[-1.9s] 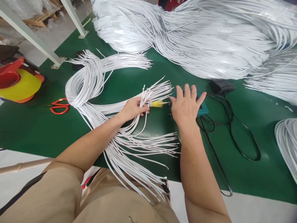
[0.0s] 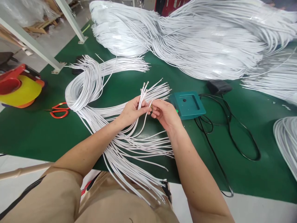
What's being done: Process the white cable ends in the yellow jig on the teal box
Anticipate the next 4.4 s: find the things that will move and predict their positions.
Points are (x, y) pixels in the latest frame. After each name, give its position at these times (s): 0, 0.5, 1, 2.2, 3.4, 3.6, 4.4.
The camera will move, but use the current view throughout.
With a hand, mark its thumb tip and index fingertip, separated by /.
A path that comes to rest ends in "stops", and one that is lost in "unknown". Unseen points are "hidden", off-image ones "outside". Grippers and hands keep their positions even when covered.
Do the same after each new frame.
left hand: (152, 108)/(142, 106) (153, 110)/(143, 108) (152, 109)/(152, 100) (148, 113)/(147, 104) (153, 114)/(149, 108) (152, 109)/(147, 108) (153, 111)/(144, 109)
right hand: (152, 101)/(157, 107) (155, 97)/(159, 109) (153, 101)/(151, 106) (171, 98)/(173, 90) (152, 100)/(155, 102) (150, 101)/(152, 105) (153, 98)/(155, 109)

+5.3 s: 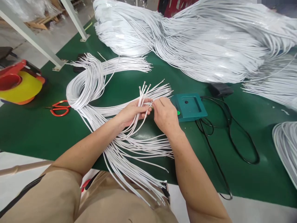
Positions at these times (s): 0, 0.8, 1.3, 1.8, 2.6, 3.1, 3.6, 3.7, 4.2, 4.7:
handful of white cables: (140, 110) (141, 109) (140, 109) (141, 110) (138, 109) (139, 107) (146, 112) (145, 111) (142, 111) (142, 112)
left hand: (152, 108)/(152, 102) (153, 108)/(152, 100) (151, 110)/(149, 102) (149, 112)/(148, 104) (148, 110)/(146, 102) (149, 102)/(149, 105) (156, 117)/(148, 113) (156, 113)/(148, 111) (156, 111)/(145, 108) (156, 113)/(146, 110)
right hand: (155, 104)/(152, 110) (156, 101)/(154, 102) (164, 106)/(161, 106) (165, 105)/(160, 106) (173, 99)/(176, 90) (137, 128)/(139, 133) (157, 99)/(160, 105) (153, 101)/(155, 106) (155, 103)/(157, 108) (158, 98)/(157, 109)

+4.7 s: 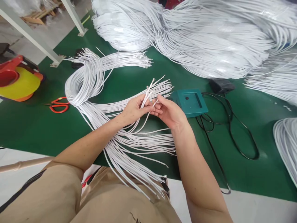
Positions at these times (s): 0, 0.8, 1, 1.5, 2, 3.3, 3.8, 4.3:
left hand: (156, 109)/(146, 106) (150, 103)/(150, 96) (150, 105)/(149, 97) (149, 110)/(149, 101) (148, 107)/(146, 100) (150, 108)/(150, 99) (150, 110)/(150, 101) (149, 107)/(149, 97)
right hand: (158, 93)/(157, 104) (157, 99)/(155, 96) (163, 100)/(161, 103) (163, 100)/(160, 103) (173, 95)/(178, 87) (165, 102)/(160, 103) (166, 98)/(164, 96) (175, 94)/(180, 86)

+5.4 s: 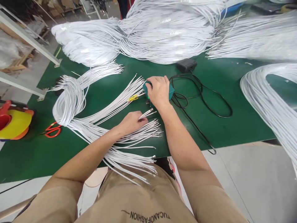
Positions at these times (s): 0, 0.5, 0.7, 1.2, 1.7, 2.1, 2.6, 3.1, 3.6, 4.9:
handful of white cables: (142, 117) (129, 108) (122, 106) (116, 106) (114, 106) (116, 106) (117, 102) (119, 105) (116, 106) (121, 107)
left hand: (147, 121)/(146, 124) (137, 109)/(136, 114) (130, 105)/(128, 110) (124, 104)/(123, 106) (122, 106)/(123, 104) (123, 103)/(120, 104) (125, 98)/(119, 102) (128, 105)/(121, 107) (125, 103)/(118, 106) (128, 103)/(126, 97)
right hand: (148, 83)/(146, 82) (137, 87)/(135, 89) (135, 79)/(131, 89) (122, 100)/(125, 99) (124, 92)/(126, 95) (117, 99)/(121, 103) (124, 94)/(131, 100) (122, 94)/(127, 101) (121, 94)/(127, 102) (136, 95)/(136, 95)

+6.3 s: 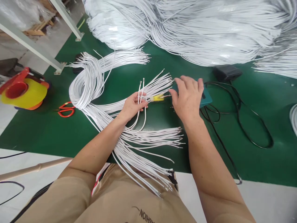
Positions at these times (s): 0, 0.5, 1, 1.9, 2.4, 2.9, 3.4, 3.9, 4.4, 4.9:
left hand: (149, 103)/(146, 95) (146, 96)/(148, 98) (156, 108)/(148, 107) (155, 104)/(145, 105) (153, 105)/(143, 104) (151, 103)/(151, 96) (151, 102)/(149, 94) (151, 103)/(150, 96) (148, 103)/(147, 97) (147, 98)/(146, 94)
right hand: (171, 89)/(173, 80) (140, 128)/(144, 131) (156, 95)/(160, 98) (153, 94)/(158, 104) (153, 95)/(159, 105) (153, 98)/(151, 104) (163, 98)/(159, 97) (162, 95)/(160, 96) (173, 89)/(176, 79) (139, 125)/(139, 127)

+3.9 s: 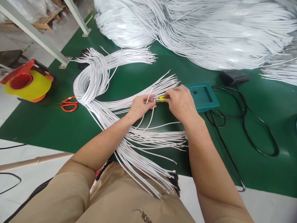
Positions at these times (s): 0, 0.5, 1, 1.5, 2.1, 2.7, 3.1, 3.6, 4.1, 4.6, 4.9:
handful of white cables: (149, 107) (145, 107) (142, 104) (154, 109) (152, 114) (152, 114) (150, 113) (150, 112) (151, 112) (151, 113) (149, 112)
left hand: (156, 103)/(155, 96) (154, 103)/(153, 96) (153, 97)/(152, 94) (162, 111)/(162, 105) (161, 105)/(155, 90) (159, 105)/(158, 90) (157, 102)/(157, 95) (155, 102)/(153, 94) (155, 104)/(155, 96) (155, 105)/(154, 98) (154, 104)/(151, 95)
right hand: (168, 96)/(165, 96) (180, 90)/(184, 81) (142, 125)/(143, 127) (159, 95)/(162, 99) (161, 93)/(163, 104) (160, 95)/(159, 102) (160, 97)/(157, 103) (169, 97)/(165, 96) (170, 98)/(165, 101) (183, 90)/(186, 80) (184, 88)/(189, 79)

